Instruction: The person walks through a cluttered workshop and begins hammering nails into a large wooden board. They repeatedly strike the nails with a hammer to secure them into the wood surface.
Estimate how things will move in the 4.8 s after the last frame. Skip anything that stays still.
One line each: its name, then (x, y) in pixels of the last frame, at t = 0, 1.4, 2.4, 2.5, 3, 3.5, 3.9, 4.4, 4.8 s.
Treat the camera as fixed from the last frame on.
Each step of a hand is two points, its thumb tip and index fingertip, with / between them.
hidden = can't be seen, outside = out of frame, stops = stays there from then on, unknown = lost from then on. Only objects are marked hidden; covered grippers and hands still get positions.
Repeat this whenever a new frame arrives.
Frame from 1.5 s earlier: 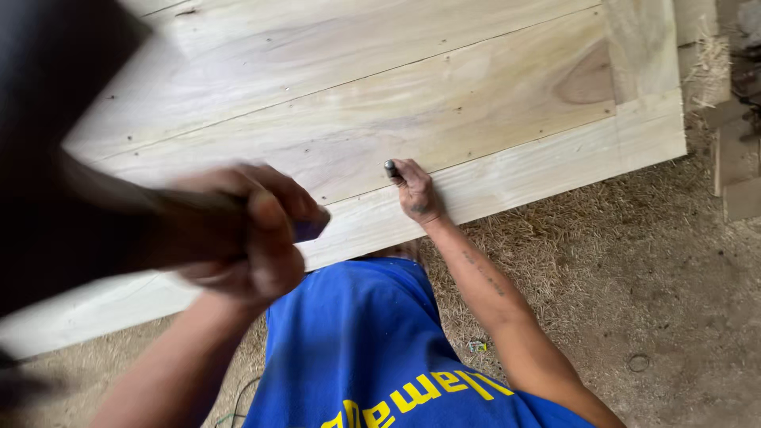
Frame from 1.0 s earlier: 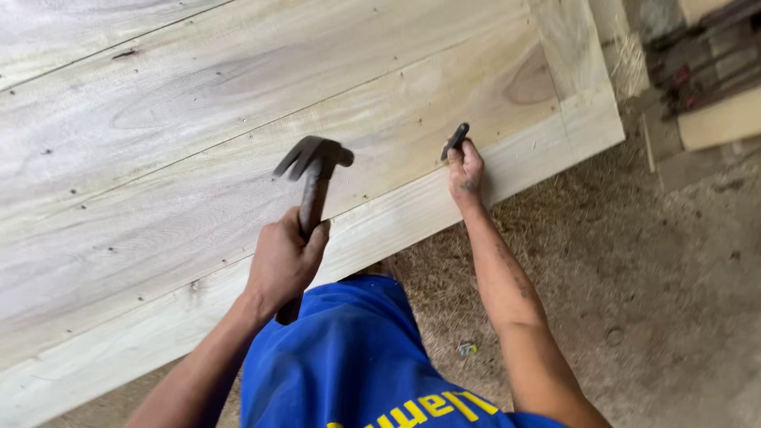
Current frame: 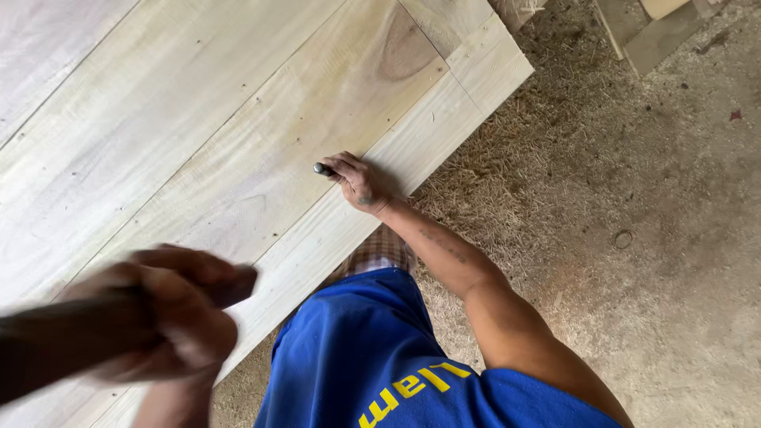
claw hammer: (71, 335) (222, 106) (91, 298) (27, 270) outside outside outside outside outside
metal nail punch: (325, 170) (388, 119) outside outside outside outside outside outside outside
left hand: (213, 265)/(215, 255) (383, 135)/(365, 137) (99, 293)/(120, 298) (35, 261)/(62, 270) outside outside outside outside outside
right hand: (333, 172)/(322, 162) (392, 121)/(386, 114) outside outside outside outside outside outside outside

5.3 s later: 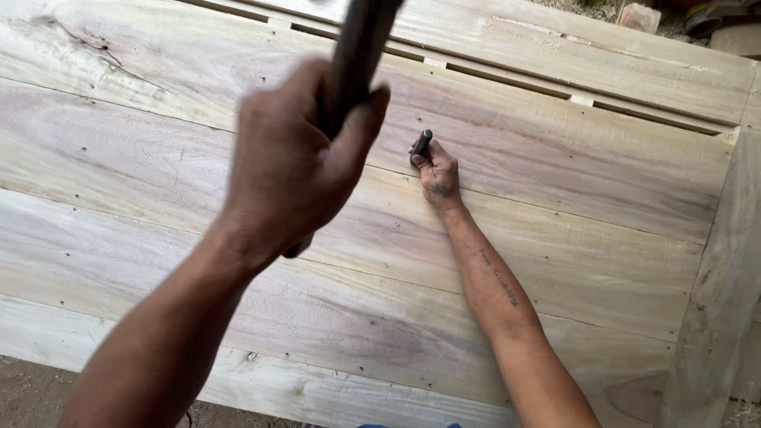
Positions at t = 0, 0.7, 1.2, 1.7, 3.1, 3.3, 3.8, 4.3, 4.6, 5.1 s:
claw hammer: (351, 77) (402, 103) (343, 107) (405, 127) (350, 213) (347, 294) (160, 356) (363, 304) (302, 378) (350, 345)
metal nail punch: (421, 145) (419, 147) (417, 163) (420, 174) (401, 214) (404, 230) (394, 257) (394, 257) (389, 272) (389, 276)
left hand: (377, 100)/(360, 128) (407, 146)/(393, 139) (368, 145)/(350, 165) (409, 164)/(394, 149) (368, 247)/(353, 223) (355, 311)/(341, 312) (270, 376)/(248, 375) (358, 333)/(344, 329) (311, 399)/(302, 411) (359, 367)/(343, 363)
right hand: (413, 152)/(414, 148) (411, 156)/(412, 156) (409, 168)/(408, 162) (410, 171)/(409, 165) (396, 221)/(396, 217) (401, 231)/(398, 226) (389, 261)/(387, 258) (391, 264)/(392, 263) (390, 279)/(388, 280) (389, 281)/(386, 277)

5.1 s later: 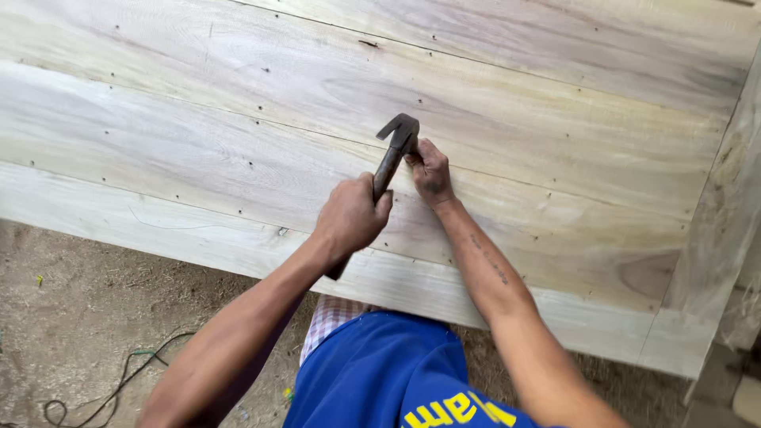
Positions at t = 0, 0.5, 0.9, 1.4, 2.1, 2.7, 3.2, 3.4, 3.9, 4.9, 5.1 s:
claw hammer: (383, 176) (329, 116) (341, 260) (338, 189) (348, 248) (467, 223) (584, 34) outside outside outside outside
metal nail punch: (413, 151) (407, 152) (407, 192) (399, 193) (399, 203) (607, 110) outside outside outside (608, 17) (603, 16)
left hand: (392, 194)/(376, 196) (385, 171)/(373, 160) (358, 264)/(349, 273) (377, 217)/(366, 191) (363, 255)/(351, 269) (486, 223)/(474, 241) (602, 40)/(580, 60) outside outside outside outside
right hand: (412, 157)/(410, 151) (407, 158)/(408, 154) (409, 195)/(406, 192) (400, 199)/(397, 194) (396, 201)/(398, 194) (601, 107)/(598, 103) outside outside outside (605, 21)/(603, 16) (602, 27)/(600, 20)

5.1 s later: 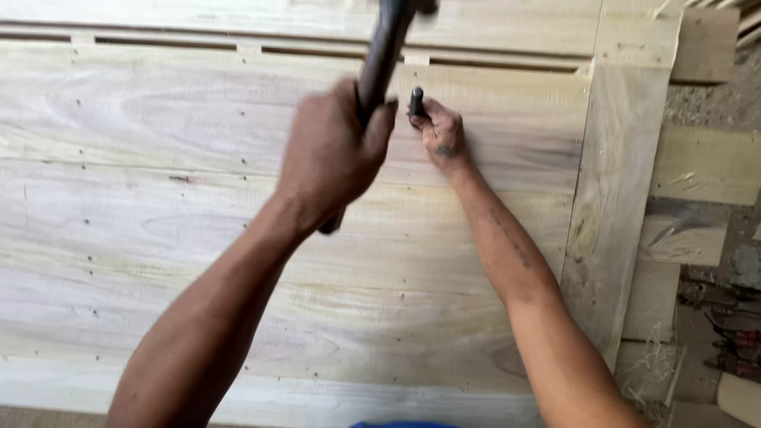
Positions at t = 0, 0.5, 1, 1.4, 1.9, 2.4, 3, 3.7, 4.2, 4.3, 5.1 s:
claw hammer: (373, 83) (351, 205) (378, 150) (375, 148) (296, 185) (384, 204) (345, 317) (349, 255) (349, 343) (343, 365) (313, 384)
metal nail punch: (416, 105) (422, 156) (416, 159) (416, 156) (420, 166) (414, 172) (406, 223) (406, 214) (413, 252) (411, 272) (409, 268)
left hand: (386, 105)/(376, 116) (362, 222)/(353, 230) (384, 195)/(369, 192) (389, 200)/(369, 195) (329, 234)/(318, 249) (389, 250)/(369, 254) (367, 314)/(356, 315) (370, 285)/(355, 292) (366, 355)/(354, 359) (358, 375)/(346, 380) outside/(332, 419)
right hand: (419, 114)/(414, 109) (418, 159)/(414, 157) (415, 163)/(410, 161) (420, 166)/(413, 163) (417, 175)/(413, 172) (415, 182)/(412, 177) (410, 225)/(407, 224) (410, 225)/(405, 224) (414, 262)/(410, 261) (411, 271)/(408, 270) (409, 275)/(405, 271)

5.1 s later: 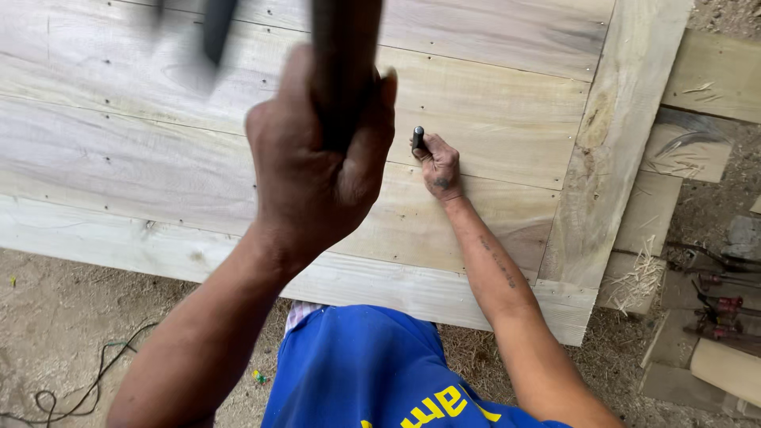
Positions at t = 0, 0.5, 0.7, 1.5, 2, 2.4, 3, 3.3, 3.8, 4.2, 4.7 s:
claw hammer: (342, 59) (351, 215) (345, 141) (391, 187) (339, 257) (286, 208) (367, 256) (308, 288) (346, 287) (331, 297) (429, 311)
metal nail punch: (417, 139) (415, 156) (416, 156) (418, 163) (411, 203) (407, 204) (407, 211) (403, 240) (403, 250) (395, 254) (539, 245)
left hand: (368, 117)/(353, 121) (368, 222)/(355, 234) (369, 170)/(350, 187) (396, 200)/(380, 194) (351, 272)/(342, 280) (367, 268)/(349, 286) (368, 272)/(358, 269) (324, 297)/(313, 306) (350, 319)/(339, 313) (350, 319)/(347, 310) (444, 322)/(431, 329)
right hand: (417, 147)/(414, 141) (417, 162)/(413, 160) (420, 164)/(414, 161) (419, 166)/(417, 163) (406, 208)/(407, 199) (403, 208)/(403, 203) (409, 214)/(405, 209) (399, 247)/(397, 241) (402, 251)/(400, 250) (395, 257)/(393, 250) (525, 256)/(523, 246)

